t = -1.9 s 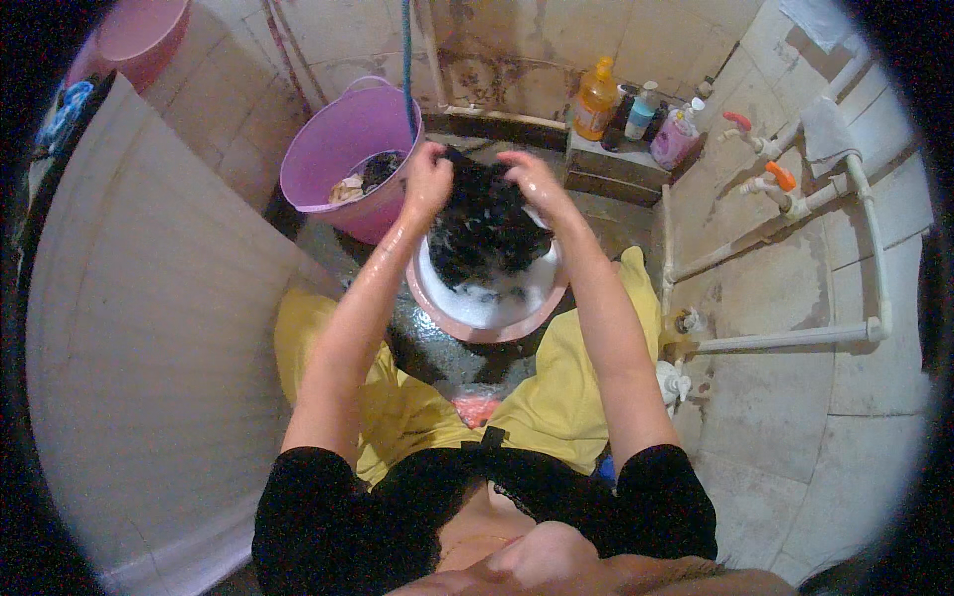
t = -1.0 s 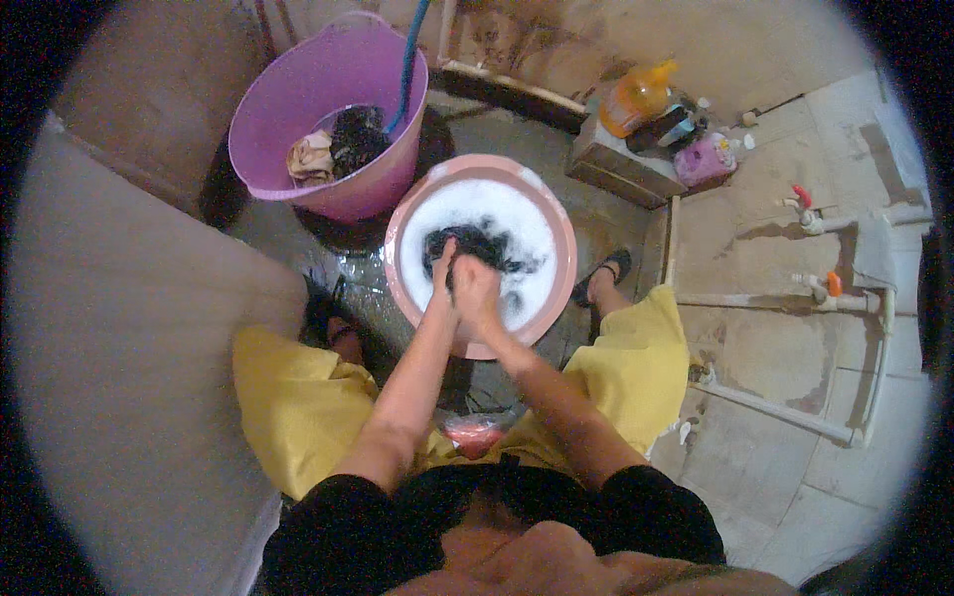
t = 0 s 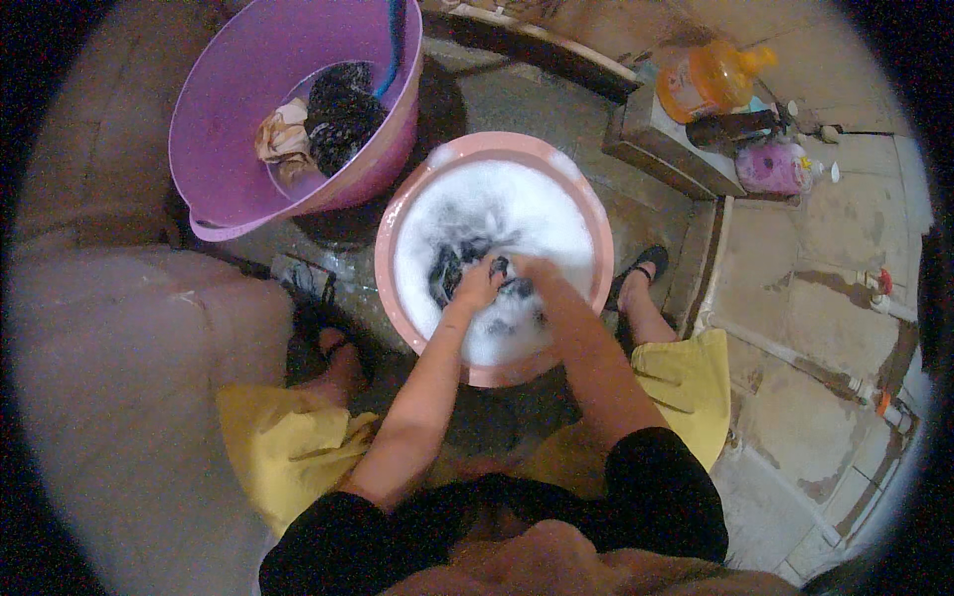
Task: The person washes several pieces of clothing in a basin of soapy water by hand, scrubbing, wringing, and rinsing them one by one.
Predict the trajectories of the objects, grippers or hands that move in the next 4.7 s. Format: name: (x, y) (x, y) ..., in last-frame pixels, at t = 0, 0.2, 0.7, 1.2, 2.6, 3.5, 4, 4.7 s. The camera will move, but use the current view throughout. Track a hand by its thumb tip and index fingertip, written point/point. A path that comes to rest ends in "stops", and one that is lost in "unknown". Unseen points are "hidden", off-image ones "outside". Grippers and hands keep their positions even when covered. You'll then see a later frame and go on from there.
black lace garment with straps: (470, 268) (466, 256) (500, 246) (514, 245) (493, 251) (512, 241) (489, 250) (470, 250)
left hand: (494, 273)/(487, 254) (501, 238)/(497, 243) (516, 235)/(540, 257) (511, 225)/(530, 231) (503, 252)/(521, 246) (551, 276)/(551, 270) (482, 246)/(500, 242) (484, 284)/(498, 272)
right hand: (509, 253)/(514, 246) (519, 220)/(521, 221) (514, 260)/(519, 270) (543, 230)/(542, 238) (515, 259)/(518, 262) (524, 248)/(518, 218) (476, 292)/(482, 281) (476, 267)/(483, 271)

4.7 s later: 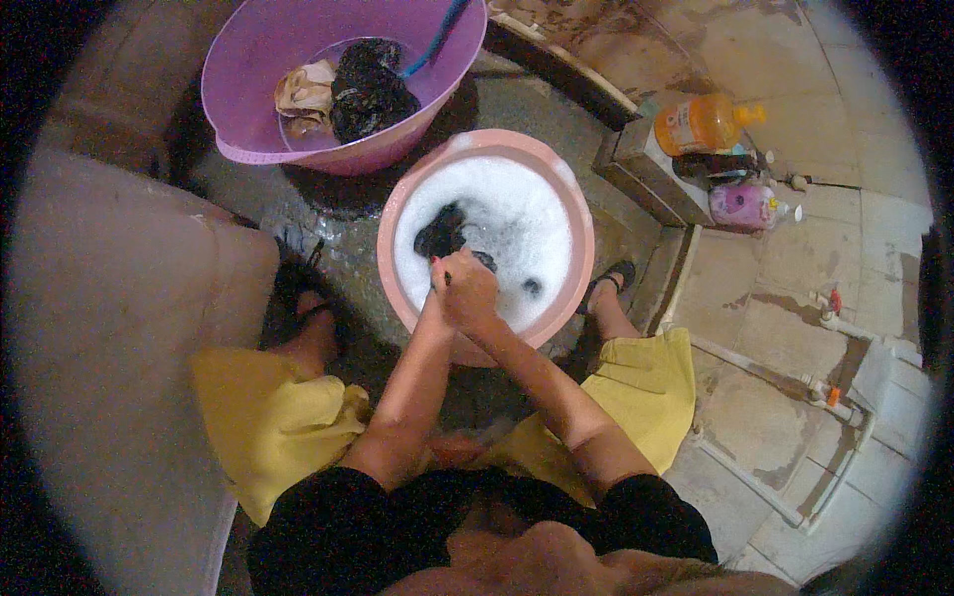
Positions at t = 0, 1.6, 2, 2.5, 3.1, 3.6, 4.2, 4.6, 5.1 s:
black lace garment with straps: (446, 238) (446, 252) (530, 212) (482, 224) (514, 261) (504, 234) (482, 216) (463, 221) (511, 238)
left hand: (454, 273)/(467, 264) (455, 233)/(475, 233) (476, 190)/(482, 191) (473, 204)/(489, 217) (482, 233)/(496, 239) (489, 204)/(502, 208) (489, 225)/(499, 240) (476, 227)/(489, 246) (486, 226)/(503, 233)
right hand: (456, 253)/(458, 259) (474, 230)/(474, 240) (544, 217)/(554, 222) (484, 271)/(481, 243) (500, 235)/(502, 242) (544, 217)/(543, 219) (491, 264)/(493, 255) (483, 250)/(485, 253) (514, 231)/(503, 240)

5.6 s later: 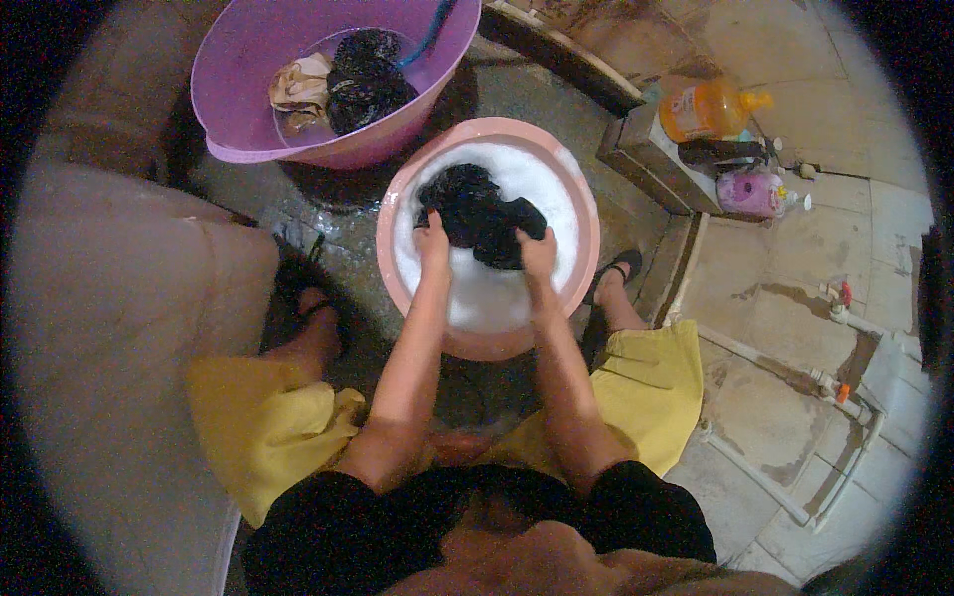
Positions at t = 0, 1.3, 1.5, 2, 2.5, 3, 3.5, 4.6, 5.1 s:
black lace garment with straps: (481, 216) (456, 217) (512, 210) (512, 193) (474, 216) (501, 234) (477, 255) (475, 249) (486, 245)
left hand: (443, 206)/(448, 218) (453, 239)/(470, 235) (515, 195)/(529, 201) (497, 232)/(497, 242) (512, 247)/(516, 238) (505, 251)/(507, 261) (452, 277)/(468, 287) (450, 272)/(459, 288) (468, 239)/(483, 244)
right hand: (526, 229)/(535, 224) (471, 239)/(468, 245) (555, 200)/(541, 210) (493, 251)/(497, 248) (521, 238)/(520, 245) (526, 262)/(512, 269) (489, 272)/(475, 278) (484, 270)/(474, 278) (486, 261)/(503, 252)

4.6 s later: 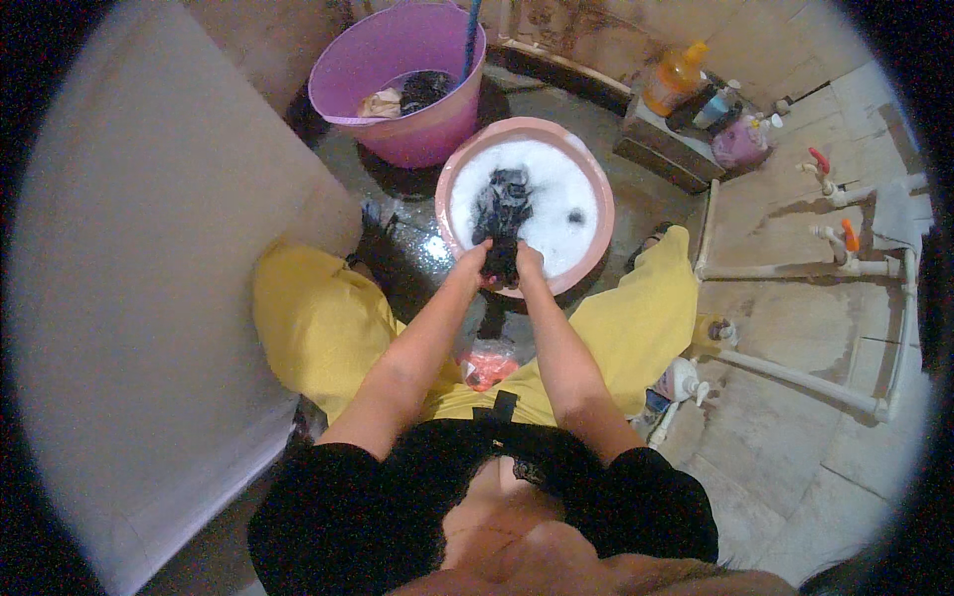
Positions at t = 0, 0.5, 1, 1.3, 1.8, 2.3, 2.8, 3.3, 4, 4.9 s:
black lace garment with straps: (502, 223) (508, 215) (504, 215) (515, 199) (507, 201) (523, 214) (503, 216) (497, 215) (506, 210) (527, 211)
left hand: (482, 241)/(491, 255) (495, 215)/(508, 220) (488, 202)/(500, 214) (519, 210)/(527, 213) (500, 209)/(515, 211) (518, 217)/(514, 221) (489, 210)/(506, 222) (503, 210)/(514, 215) (505, 198)/(518, 216) (532, 225)/(531, 219)
right hand: (511, 241)/(506, 253) (506, 222)/(520, 216) (498, 228)/(502, 231) (528, 197)/(528, 205) (509, 215)/(514, 220) (537, 201)/(548, 200) (482, 231)/(498, 218) (511, 211)/(517, 215) (501, 230)/(512, 219) (520, 214)/(533, 191)

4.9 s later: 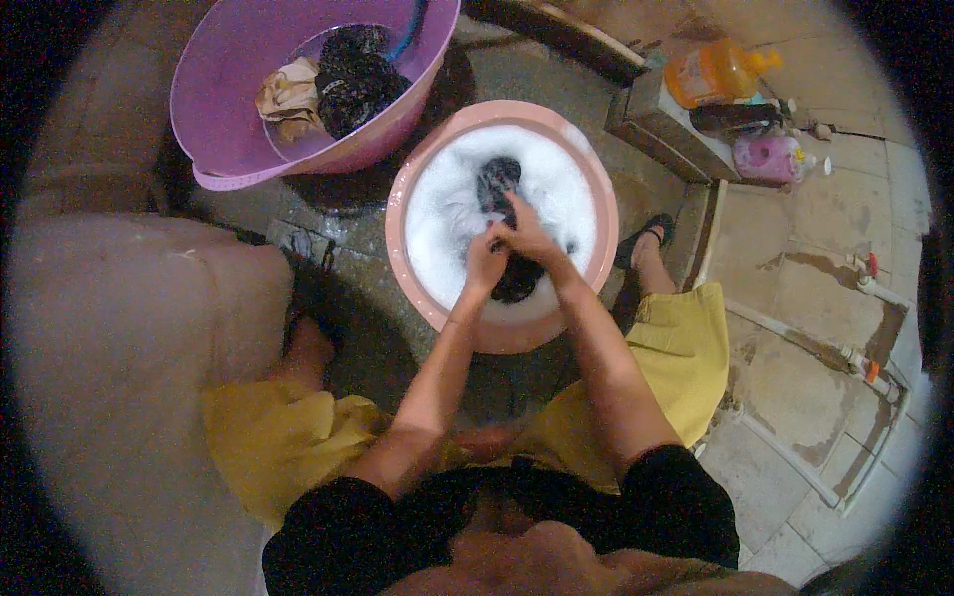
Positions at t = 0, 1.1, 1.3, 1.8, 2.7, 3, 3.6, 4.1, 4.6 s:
black lace garment with straps: (505, 221) (548, 232) (475, 244) (502, 237) (483, 208) (473, 241) (510, 224) (528, 207) (579, 260)
white garment: hidden (507, 203) (433, 177) (447, 184) hidden hidden hidden hidden hidden
left hand: (514, 242)/(511, 231) (466, 188)/(495, 184) (449, 219)/(460, 221) (479, 238)/(491, 236) (451, 222)/(469, 226) (462, 217)/(489, 226) (493, 232)/(495, 222) (492, 239)/(515, 260) (530, 249)/(544, 245)
right hand: (496, 224)/(512, 191) (558, 207)/(561, 216) (488, 248)/(503, 232) (480, 246)/(486, 236) (484, 239)/(499, 219) (459, 283)/(465, 263) (527, 193)/(524, 212) (505, 253)/(512, 245) (582, 271)/(588, 248)

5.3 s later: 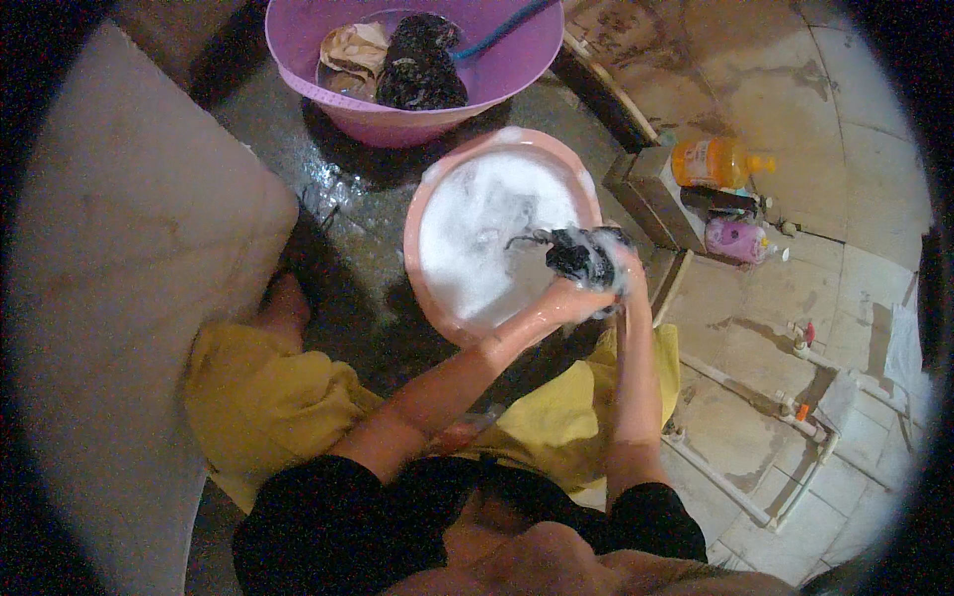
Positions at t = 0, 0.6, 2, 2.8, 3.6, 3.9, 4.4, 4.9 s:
black lace garment with straps: (587, 261) (604, 136) (456, 39) stops
small black garment: hidden hidden (551, 269) (537, 241) (549, 259) stops
left hand: (613, 290)/(613, 273) (594, 246)/(585, 226) (507, 262)/(507, 249) (471, 251)/(479, 241) (487, 224)/(477, 222) (468, 232)/(477, 237) (470, 212)/(449, 203) (469, 225)/(474, 227)
right hand: (604, 241)/(593, 231) (613, 135)/(647, 113) (541, 239)/(542, 243) (452, 276)/(461, 280) (497, 219)/(507, 210) (436, 266)/(447, 262) (535, 233)/(549, 222) (448, 259)/(461, 253)

